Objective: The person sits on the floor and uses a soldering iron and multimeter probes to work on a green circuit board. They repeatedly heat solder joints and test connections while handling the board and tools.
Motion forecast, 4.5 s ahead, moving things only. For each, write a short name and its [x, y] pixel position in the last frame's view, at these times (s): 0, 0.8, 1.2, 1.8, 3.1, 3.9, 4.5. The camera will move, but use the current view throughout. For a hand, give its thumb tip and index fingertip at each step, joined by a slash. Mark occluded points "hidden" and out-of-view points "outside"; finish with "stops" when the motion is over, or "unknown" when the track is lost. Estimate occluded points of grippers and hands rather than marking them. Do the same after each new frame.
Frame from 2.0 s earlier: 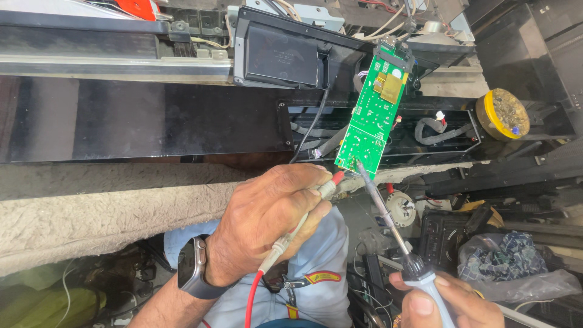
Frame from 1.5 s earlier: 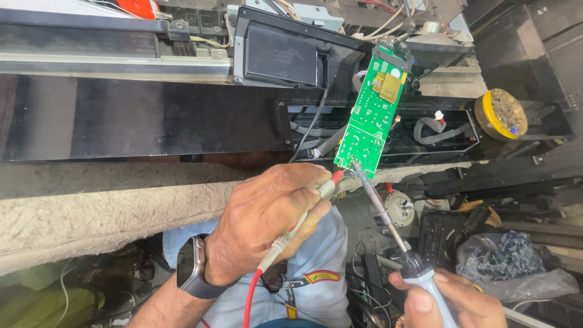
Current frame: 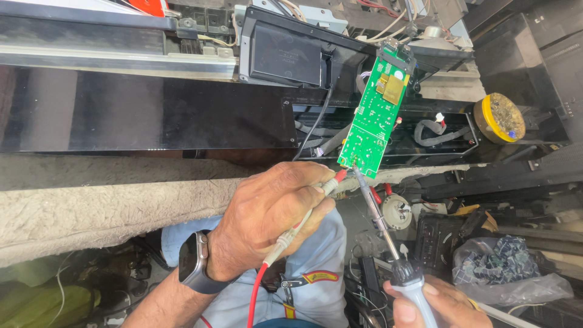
soldering iron with pale blue handle: [403, 268] [402, 269] [404, 269] [410, 266] [497, 273] [528, 289] [513, 280]
red and grey multimeter probe: [301, 221] [301, 222] [302, 222] [302, 222] [257, 256] hidden hidden
left hand: [333, 204]/[315, 197] [333, 204]/[314, 196] [334, 205]/[314, 196] [334, 206]/[317, 193] [329, 218]/[322, 200] outside outside
right hand: [416, 292]/[403, 282] [425, 298]/[404, 286] [422, 300]/[404, 281] [409, 310]/[403, 281] [527, 314]/[510, 293] outside/[531, 313] [536, 325]/[522, 302]

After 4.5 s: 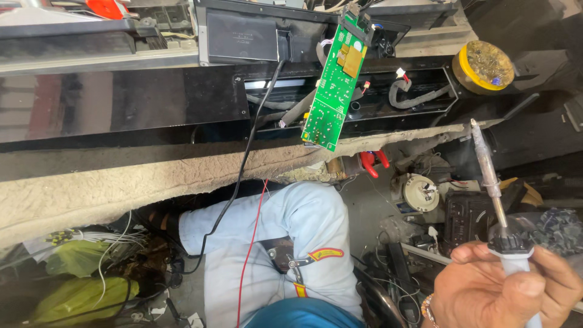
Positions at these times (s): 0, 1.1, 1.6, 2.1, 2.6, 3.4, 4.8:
green circuit board: [336, 84] [340, 82] [340, 85] [338, 82] [345, 84] [352, 81] [347, 82]
soldering iron with pale blue handle: [507, 238] [418, 197] [411, 192] [407, 192] [423, 191] [442, 185] [416, 201]
left hand: outside/[221, 315] [305, 153]/[292, 119] [307, 151]/[302, 125] [307, 144]/[306, 124] [328, 152]/[318, 133] [333, 157]/[328, 131] [330, 157]/[329, 122]
right hand: [528, 280]/[521, 261] [442, 217]/[436, 200] [433, 209]/[429, 191] [429, 214]/[424, 192] [448, 208]/[439, 190] [472, 195]/[450, 193] [441, 223]/[427, 201]

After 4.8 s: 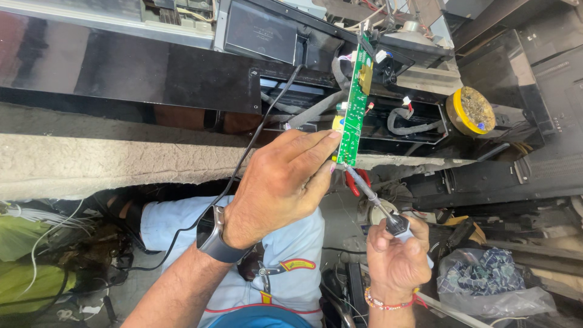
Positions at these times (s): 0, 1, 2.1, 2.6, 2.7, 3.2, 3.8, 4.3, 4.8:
green circuit board: [357, 98] [356, 98] [386, 95] [386, 95] [386, 97] [384, 97] [386, 96] [383, 99] [372, 104]
soldering iron with pale blue handle: [395, 223] [395, 224] [396, 216] [397, 219] [397, 219] [394, 219] [394, 219] [392, 219] [440, 240]
left hand: [330, 168]/[339, 133] [327, 169]/[340, 131] [357, 176]/[381, 148] [366, 170]/[389, 149] [367, 171]/[391, 148] [371, 173]/[386, 143] [363, 180]/[375, 152] [361, 171]/[381, 144] [335, 179]/[344, 153]
right hand: [416, 248]/[405, 225] [415, 247]/[405, 225] [417, 226]/[398, 225] [416, 226]/[396, 227] [417, 228]/[396, 229] [412, 227]/[394, 221] [412, 229]/[394, 223] [411, 230]/[394, 221] [462, 252]/[444, 246]

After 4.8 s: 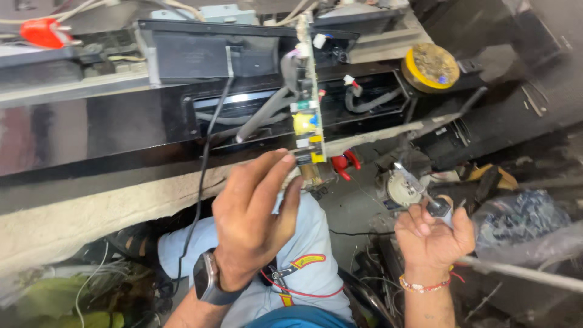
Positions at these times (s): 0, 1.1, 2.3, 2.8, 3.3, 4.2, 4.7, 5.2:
green circuit board: [307, 96] [303, 96] [347, 83] [337, 80] [328, 78] [326, 86] [325, 82] [321, 88]
soldering iron with pale blue handle: [435, 206] [437, 161] stops
yellow and red handled wire cutters: [288, 273] [288, 273] [288, 273] [292, 277] [296, 289] [307, 291] [303, 295] [308, 275]
left hand: [298, 177]/[290, 153] [297, 166]/[288, 149] [347, 119]/[344, 95] [340, 149]/[338, 131] [346, 156]/[351, 129] [335, 158]/[340, 141] [339, 153]/[338, 134] [333, 159]/[334, 147]
right hand: [465, 211]/[444, 210] [394, 167]/[388, 164] [287, 308]/[313, 241] [298, 293]/[305, 260] [304, 282]/[307, 270] [318, 297]/[321, 282] [302, 293]/[293, 277] [301, 302]/[309, 247]

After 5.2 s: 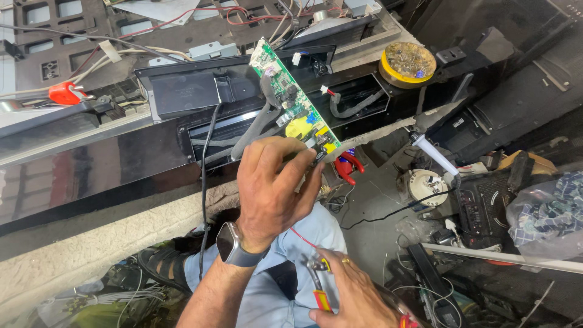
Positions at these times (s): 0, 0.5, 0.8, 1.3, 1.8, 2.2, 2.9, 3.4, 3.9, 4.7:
green circuit board: [294, 102] [288, 105] [293, 99] [296, 96] [296, 94] [296, 95] [299, 99] [294, 105] [285, 133] [287, 145]
left hand: [318, 165]/[313, 153] [319, 165]/[301, 149] [337, 156]/[324, 127] [335, 158]/[319, 125] [331, 157]/[317, 125] [329, 159]/[312, 127] [332, 162]/[319, 149] [321, 172]/[302, 156] [276, 189]/[259, 177] [248, 194]/[248, 179]
right hand: [319, 310]/[322, 255] [313, 310]/[319, 261] [343, 233]/[351, 210] [352, 145]/[356, 135] [355, 138]/[357, 131] [349, 152]/[350, 142] [351, 155]/[355, 141] [333, 171]/[333, 160] [335, 204]/[343, 182] [446, 150]/[438, 144]

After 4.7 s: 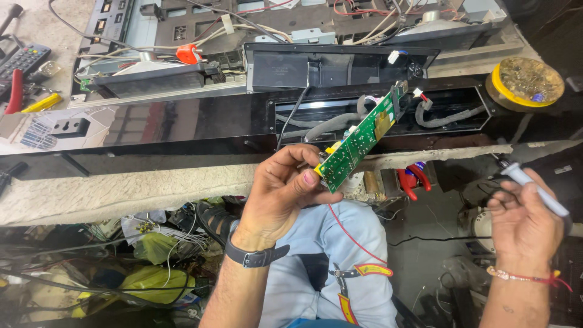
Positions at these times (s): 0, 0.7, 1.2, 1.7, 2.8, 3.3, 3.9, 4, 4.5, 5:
green circuit board: [363, 138] [350, 136] [335, 131] [333, 135] [331, 139] [332, 137] [338, 133] [339, 133] [335, 133] [331, 136]
soldering iron with pale blue handle: [515, 171] [481, 175] [410, 146] [401, 149] [405, 146] [412, 150] [471, 115] [468, 117] [432, 123] [412, 143]
left hand: [314, 174]/[316, 161] [310, 181]/[307, 157] [295, 176]/[303, 154] [296, 174]/[302, 156] [297, 173]/[303, 156] [300, 173]/[306, 155] [307, 168]/[312, 155] [307, 170]/[312, 155] [307, 165]/[306, 151] [306, 178]/[305, 159]
right hand: [540, 191]/[531, 182] [514, 202]/[487, 179] [440, 155]/[435, 135] [436, 161]/[432, 139] [441, 154]/[433, 134] [448, 155]/[443, 133] [476, 89]/[462, 100] [465, 89]/[455, 100] [424, 118]/[419, 117] [454, 144]/[443, 130]

